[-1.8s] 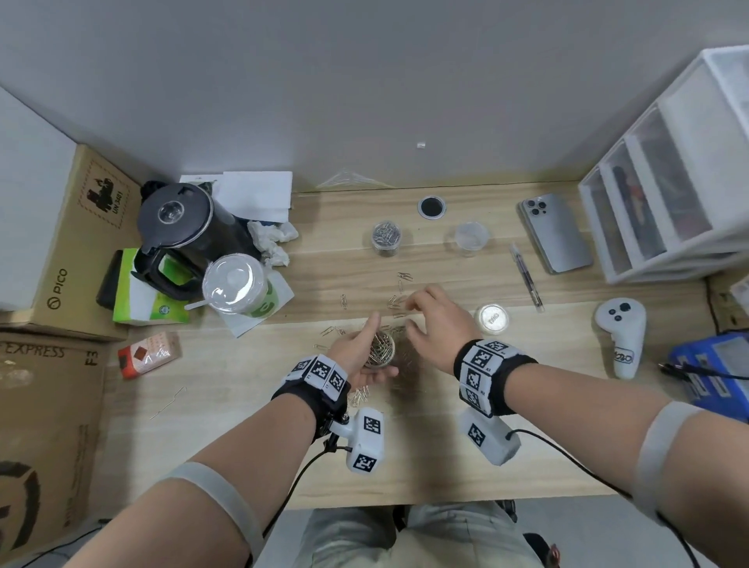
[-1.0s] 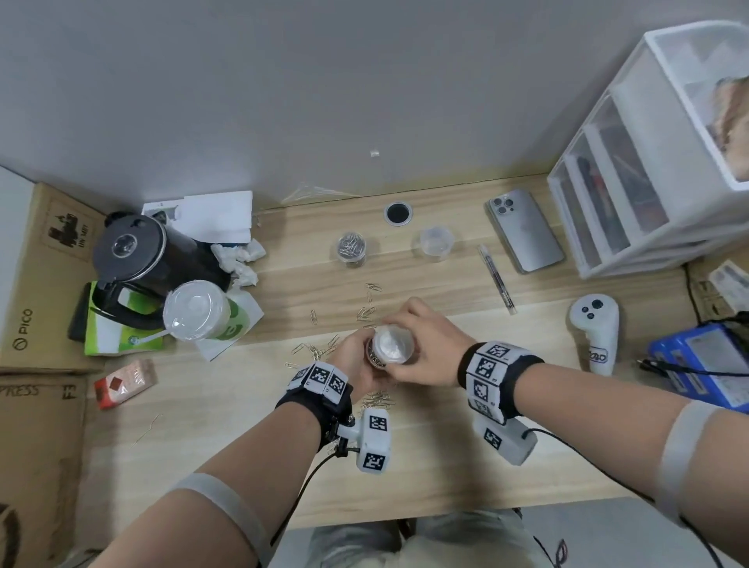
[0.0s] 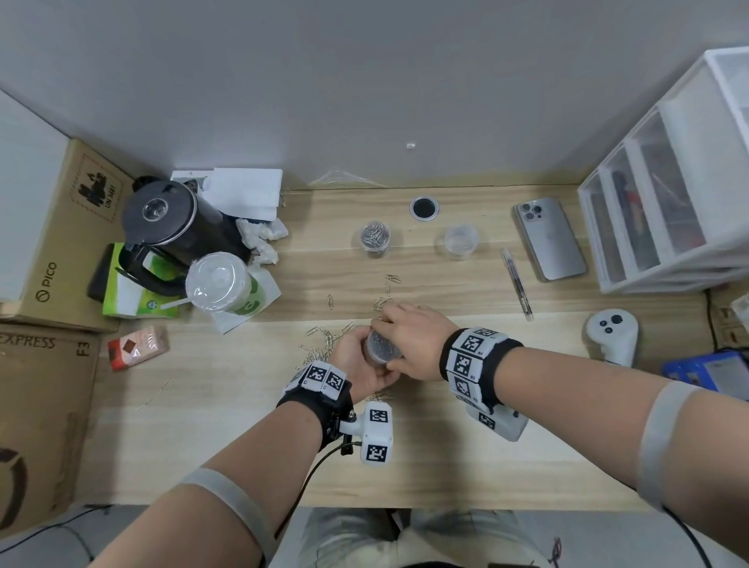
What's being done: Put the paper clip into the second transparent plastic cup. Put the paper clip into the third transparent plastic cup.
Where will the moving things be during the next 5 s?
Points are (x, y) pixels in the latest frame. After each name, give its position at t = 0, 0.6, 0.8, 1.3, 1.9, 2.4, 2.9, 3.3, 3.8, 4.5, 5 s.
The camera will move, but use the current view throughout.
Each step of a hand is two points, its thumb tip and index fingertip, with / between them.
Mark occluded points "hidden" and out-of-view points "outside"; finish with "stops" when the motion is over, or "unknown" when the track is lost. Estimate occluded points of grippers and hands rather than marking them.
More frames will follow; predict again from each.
small transparent plastic cup: (379, 350) (378, 346) (379, 335) (365, 319) (337, 255) (341, 250) stops
round clear plastic lid: (380, 345) (379, 342) (379, 329) (364, 315) (335, 252) (341, 246) stops
small transparent plastic cup: (460, 242) (460, 242) (460, 242) (460, 242) (460, 242) (460, 242) (414, 277) (387, 319) (390, 333) (352, 342) (325, 354)
round clear plastic lid: (461, 239) (461, 239) (461, 239) (461, 239) (461, 239) (461, 239) (415, 274) (391, 312) (393, 327) (444, 323) (475, 320)
left hand: (379, 332)/(398, 339) (370, 339)/(379, 347) (374, 334)/(385, 340) (360, 312)/(373, 319) (303, 287)/(336, 310) (319, 279)/(348, 303) (362, 290)/(379, 315) (374, 301)/(394, 323) (382, 318)/(395, 337) (338, 327)/(365, 351) (317, 335)/(345, 357)
right hand: (386, 366)/(378, 329) (369, 362)/(394, 340) (361, 340)/(407, 344) (351, 329)/(376, 307) (335, 265)/(339, 239) (369, 246)/(376, 210) (401, 276)/(423, 272) (377, 318)/(396, 306) (381, 338)/(390, 314) (465, 338)/(470, 307) (408, 353)/(399, 349)

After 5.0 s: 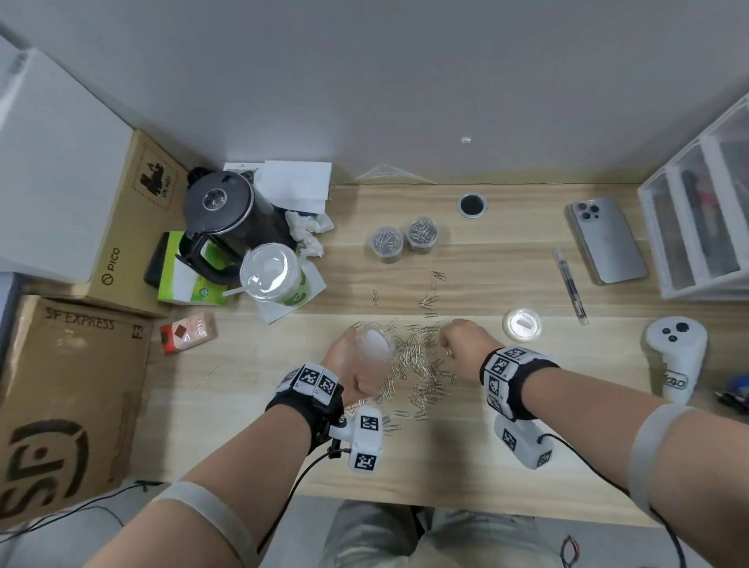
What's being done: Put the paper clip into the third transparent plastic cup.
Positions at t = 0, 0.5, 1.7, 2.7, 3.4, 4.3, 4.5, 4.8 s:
small transparent plastic cup: (372, 348) (358, 342) (309, 364) (291, 377) (322, 373) (354, 375) (350, 371) (344, 369)
bunch of metal paper clips: (415, 367) (415, 367) (371, 390) (404, 355) (393, 367) (379, 379) (374, 378) (369, 376)
left hand: (364, 329)/(394, 352) (337, 327)/(378, 351) (292, 345)/(315, 373) (268, 361)/(299, 382) (302, 354)/(334, 381) (338, 359)/(368, 380) (334, 352)/(364, 375) (329, 352)/(355, 376)
right hand: (454, 352)/(444, 347) (439, 306)/(437, 277) (349, 360)/(351, 345) (346, 417)/(338, 408) (406, 418)/(398, 327) (378, 399)/(368, 349) (374, 408)/(366, 341) (367, 401)/(362, 354)

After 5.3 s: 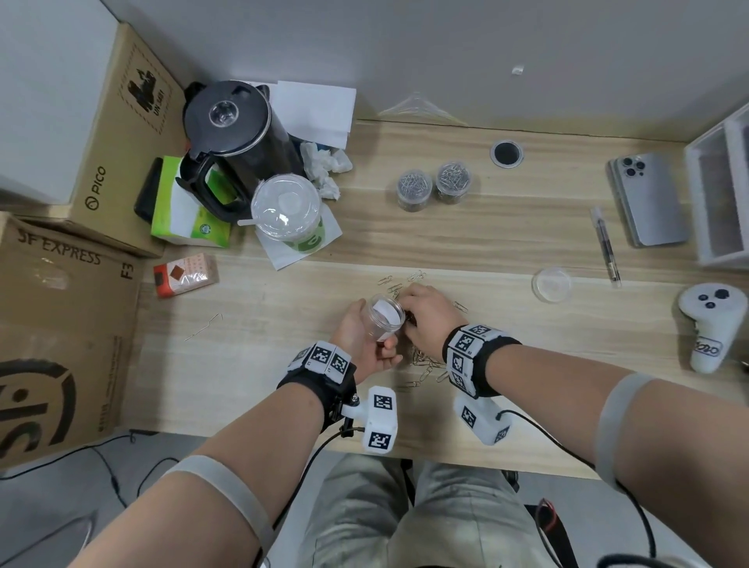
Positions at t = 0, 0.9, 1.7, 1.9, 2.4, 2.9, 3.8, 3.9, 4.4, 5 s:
small transparent plastic cup: (384, 319) (386, 313) (371, 325) (354, 330) (337, 341) (337, 340) (361, 335) (363, 337) (366, 330) (368, 322)
bunch of metal paper clips: (411, 328) (435, 347) (435, 347) (421, 341) (400, 352) (406, 366) (439, 336) (436, 337) (422, 333) (431, 342)
left hand: (367, 302)/(397, 328) (373, 292)/(396, 304) (384, 301)/(382, 314) (367, 307)/(366, 321) (349, 315)/(352, 333) (347, 314)/(351, 334) (369, 303)/(371, 329) (372, 305)/(373, 330) (372, 297)/(380, 328) (357, 287)/(382, 319)
right hand: (408, 324)/(394, 316) (397, 312)/(386, 304) (443, 302)/(440, 270) (422, 308)/(424, 266) (377, 318)/(381, 276) (393, 331)/(394, 327) (442, 370)/(425, 284) (441, 378)/(419, 295) (409, 372)/(396, 311) (429, 326)/(415, 324)

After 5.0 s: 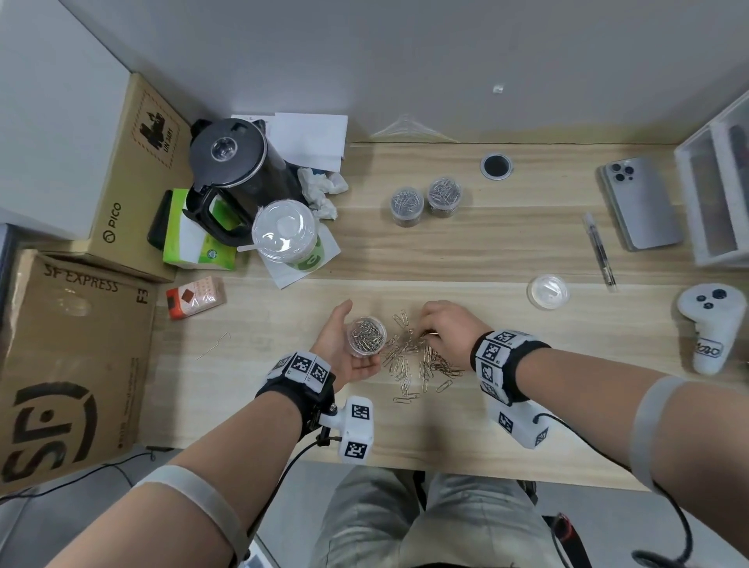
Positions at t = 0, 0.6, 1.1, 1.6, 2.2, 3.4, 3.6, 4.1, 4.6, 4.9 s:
small transparent plastic cup: (366, 336) (382, 336) (381, 342) (373, 340) (387, 356) (359, 352) (357, 350) (352, 355) (355, 357) (363, 354)
bunch of metal paper clips: (421, 354) (427, 372) (427, 372) (427, 353) (418, 354) (408, 353) (407, 355) (401, 354) (395, 356) (391, 357)
left hand: (355, 303)/(380, 333) (379, 310)/(401, 327) (383, 311)/(394, 335) (375, 310)/(388, 336) (393, 329)/(405, 349) (363, 326)/(370, 342) (360, 324)/(370, 342) (354, 330)/(366, 347) (359, 332)/(369, 348) (368, 328)/(377, 346)
right hand: (426, 338)/(413, 337) (383, 336)/(373, 327) (422, 315)/(399, 305) (436, 340)/(437, 283) (415, 373)/(409, 327) (426, 377)/(411, 326) (438, 380)/(424, 312) (429, 378)/(417, 317) (410, 380)/(394, 329) (395, 387)/(384, 318)

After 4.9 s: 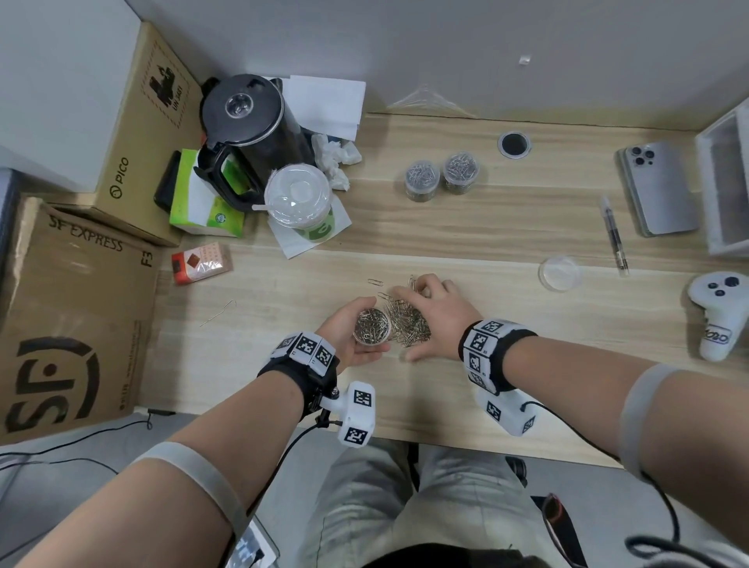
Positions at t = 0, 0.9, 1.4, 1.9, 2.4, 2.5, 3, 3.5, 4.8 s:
small transparent plastic cup: (371, 327) (390, 313) (401, 308) (385, 307) (366, 318) (360, 318) (358, 321) stops
bunch of metal paper clips: (407, 322) (434, 310) (446, 320) (446, 320) (406, 312) (398, 312) (399, 308) (404, 312) (391, 321)
left hand: (378, 300)/(385, 319) (395, 288)/(407, 313) (410, 278)/(419, 295) (400, 275)/(401, 298) (383, 289)/(381, 306) (377, 290)/(374, 307) (375, 293)/(369, 308) (377, 297)/(370, 313) (350, 286)/(374, 318)
right hand: (402, 360)/(393, 292) (430, 307)/(416, 303) (406, 300)/(397, 290) (420, 287)/(410, 268) (424, 330)/(412, 304) (416, 319)/(403, 296) (443, 331)/(416, 288) (444, 313)/(423, 302) (397, 331)/(384, 314)

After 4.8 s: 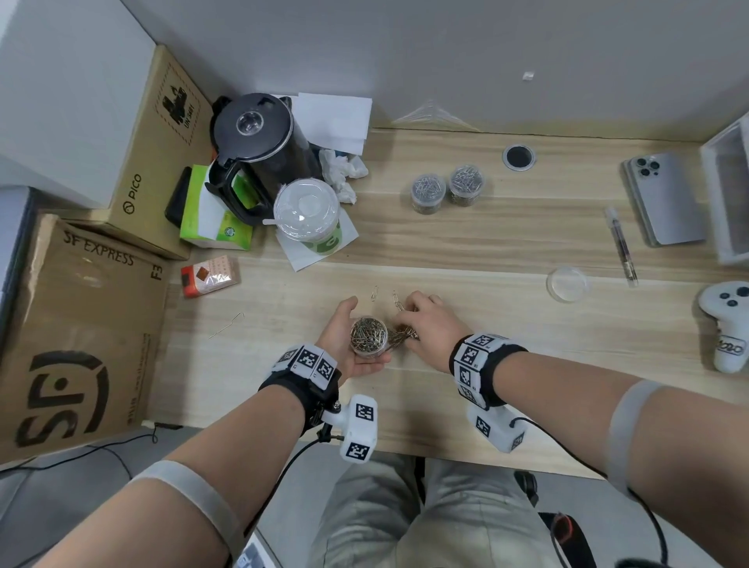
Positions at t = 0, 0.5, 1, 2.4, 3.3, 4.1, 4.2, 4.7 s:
small transparent plastic cup: (369, 336) (374, 335) (381, 332) (346, 347) (346, 341) (365, 334) (363, 336) (341, 340)
bunch of metal paper clips: (401, 334) (415, 327) (387, 324) (373, 330) (377, 332) (357, 313) (352, 321) (399, 302)
left hand: (358, 298)/(382, 330) (362, 296)/(389, 326) (370, 295)/(398, 320) (362, 317)/(358, 334) (359, 306)/(357, 329) (345, 286)/(381, 320) (349, 286)/(384, 318) (354, 306)/(350, 325)
right hand: (405, 342)/(392, 326) (421, 331)/(414, 331) (386, 332)/(377, 327) (372, 350)/(378, 305) (391, 330)/(384, 330) (367, 318)/(356, 317) (360, 328)/(351, 325) (413, 293)/(415, 267)

